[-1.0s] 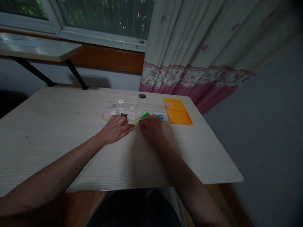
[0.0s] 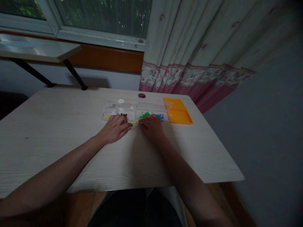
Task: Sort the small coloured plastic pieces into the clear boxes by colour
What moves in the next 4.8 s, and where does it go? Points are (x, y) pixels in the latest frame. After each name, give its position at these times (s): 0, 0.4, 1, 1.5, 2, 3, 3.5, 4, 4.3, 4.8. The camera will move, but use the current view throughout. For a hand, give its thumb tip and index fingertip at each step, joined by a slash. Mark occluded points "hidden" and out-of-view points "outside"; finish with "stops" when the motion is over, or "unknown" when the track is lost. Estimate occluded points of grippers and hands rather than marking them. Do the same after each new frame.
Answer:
left hand: (129, 130)/(132, 126) (127, 128)/(129, 124) (129, 128)/(130, 126) (128, 127)/(126, 127) (110, 112)/(109, 113) (114, 116)/(113, 116) (116, 117)/(115, 117) (114, 117)/(114, 116) (115, 118)/(114, 119) (117, 127)/(115, 125)
right hand: (142, 124)/(139, 122) (141, 124)/(140, 122) (141, 124)/(141, 124) (143, 123)/(143, 124) (144, 123)/(144, 123) (165, 111)/(164, 111) (168, 112)/(168, 112) (166, 113)/(165, 113) (167, 113)/(165, 112) (165, 112)/(163, 112)

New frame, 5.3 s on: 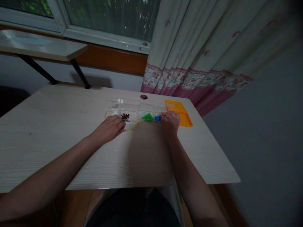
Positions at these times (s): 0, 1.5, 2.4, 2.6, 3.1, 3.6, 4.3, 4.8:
left hand: (126, 130)/(123, 129) (129, 125)/(130, 121) (128, 126)/(129, 125) (128, 126)/(129, 123) (129, 130)/(132, 121) (121, 119)/(125, 116) (122, 124)/(121, 125) (121, 124)/(120, 125)
right hand: (162, 115)/(161, 114) (147, 120)/(146, 120) (155, 118)/(153, 117) (139, 126)/(137, 124) (133, 131)/(129, 127) (157, 117)/(156, 116) (181, 118)/(180, 118) (183, 116)/(181, 117)

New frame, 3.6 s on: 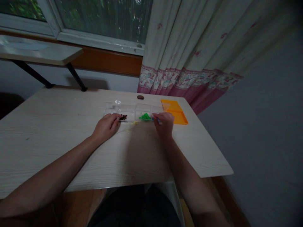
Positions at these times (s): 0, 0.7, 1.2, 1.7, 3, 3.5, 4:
left hand: (119, 120)/(122, 117) (120, 125)/(119, 126) (119, 125)/(118, 126) (123, 126)/(121, 127) (129, 125)/(130, 128) (127, 127)/(130, 124) (129, 130)/(130, 123)
right hand: (154, 117)/(152, 115) (177, 116)/(176, 117) (178, 115)/(177, 115) (176, 113)/(174, 113) (132, 128)/(129, 128) unknown

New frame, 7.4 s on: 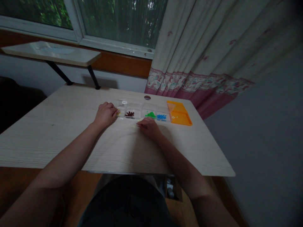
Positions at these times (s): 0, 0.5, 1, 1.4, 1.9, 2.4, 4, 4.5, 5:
small white plastic piece: hidden hidden hidden hidden (139, 124) (140, 124) (176, 120) hidden hidden
left hand: (118, 112)/(118, 112) (127, 117)/(128, 115) (133, 127)/(133, 120) (132, 127)/(132, 121) (134, 127)/(133, 127) (134, 127)/(132, 125) (132, 119)/(131, 118) (133, 118)/(133, 115) (136, 122)/(137, 118)
right hand: (138, 126)/(137, 125) (137, 128)/(134, 127) (138, 127)/(136, 127) (140, 127)/(138, 127) (140, 124)/(139, 125) (142, 121)/(142, 121) (179, 113)/(183, 112) (147, 117)/(146, 117) (136, 124)/(135, 122)

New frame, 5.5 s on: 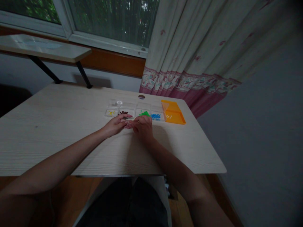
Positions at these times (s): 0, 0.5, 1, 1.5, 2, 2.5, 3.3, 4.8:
small white plastic piece: hidden hidden hidden hidden (125, 125) (127, 124) (129, 121) hidden
left hand: (129, 122)/(132, 117) (122, 116)/(125, 113) (122, 120)/(125, 118) (125, 125)/(125, 125) (126, 126)/(125, 124) (127, 125)/(126, 126) (130, 120)/(128, 124) (128, 125)/(130, 123)
right hand: (130, 125)/(128, 123) (168, 111)/(166, 112) (174, 113)/(171, 112) (154, 114)/(152, 113) (134, 125)/(132, 125) (134, 125)/(132, 125) (131, 124)/(130, 124) (166, 112)/(165, 110)

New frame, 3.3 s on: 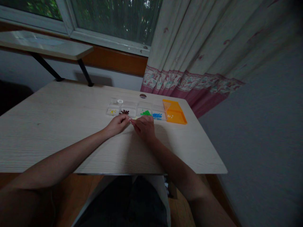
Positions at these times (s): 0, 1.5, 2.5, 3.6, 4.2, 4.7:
left hand: (131, 119)/(129, 123) (130, 124)/(131, 122) (131, 122)/(129, 123) (130, 119)/(129, 123) (114, 112)/(110, 117) (108, 111)/(105, 114)
right hand: (132, 123)/(131, 123) (168, 112)/(166, 110) (133, 126)/(131, 121) (134, 123)/(133, 122) (173, 117)/(173, 117) (175, 114)/(174, 114)

